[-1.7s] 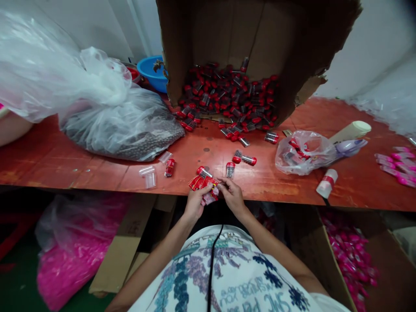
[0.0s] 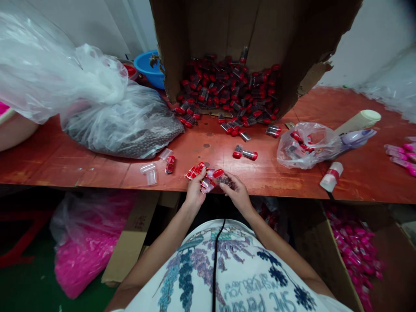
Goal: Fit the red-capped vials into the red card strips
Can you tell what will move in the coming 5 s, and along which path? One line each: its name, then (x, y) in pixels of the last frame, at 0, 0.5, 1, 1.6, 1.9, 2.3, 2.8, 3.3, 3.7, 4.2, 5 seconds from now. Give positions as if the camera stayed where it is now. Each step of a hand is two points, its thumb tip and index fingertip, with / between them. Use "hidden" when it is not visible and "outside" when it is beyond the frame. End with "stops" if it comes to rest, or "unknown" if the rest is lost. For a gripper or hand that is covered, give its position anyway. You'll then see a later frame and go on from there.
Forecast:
red card strips: (200, 177) (202, 176) (201, 175) (209, 180) (214, 180) (215, 182) (213, 179) (213, 175) (214, 172) (216, 172) (221, 170)
red-capped vial: (223, 178) (224, 176) (228, 175) (233, 173) (236, 171) (237, 173) (241, 173) (238, 177) stops
left hand: (206, 169)/(206, 168) (209, 171)/(207, 170) (210, 169)/(206, 169) (215, 172)/(214, 173) (223, 177)/(221, 176) (221, 174)/(220, 175) (220, 172)/(220, 171) (222, 172)/(219, 172) (226, 173)/(221, 167) (230, 176)/(224, 167) (233, 179)/(227, 173)
right hand: (222, 185)/(223, 171) (223, 184)/(224, 171) (227, 182)/(229, 172) (226, 177)/(232, 168) (228, 176)/(235, 165) (229, 178)/(237, 167) (239, 174)/(240, 167) unknown

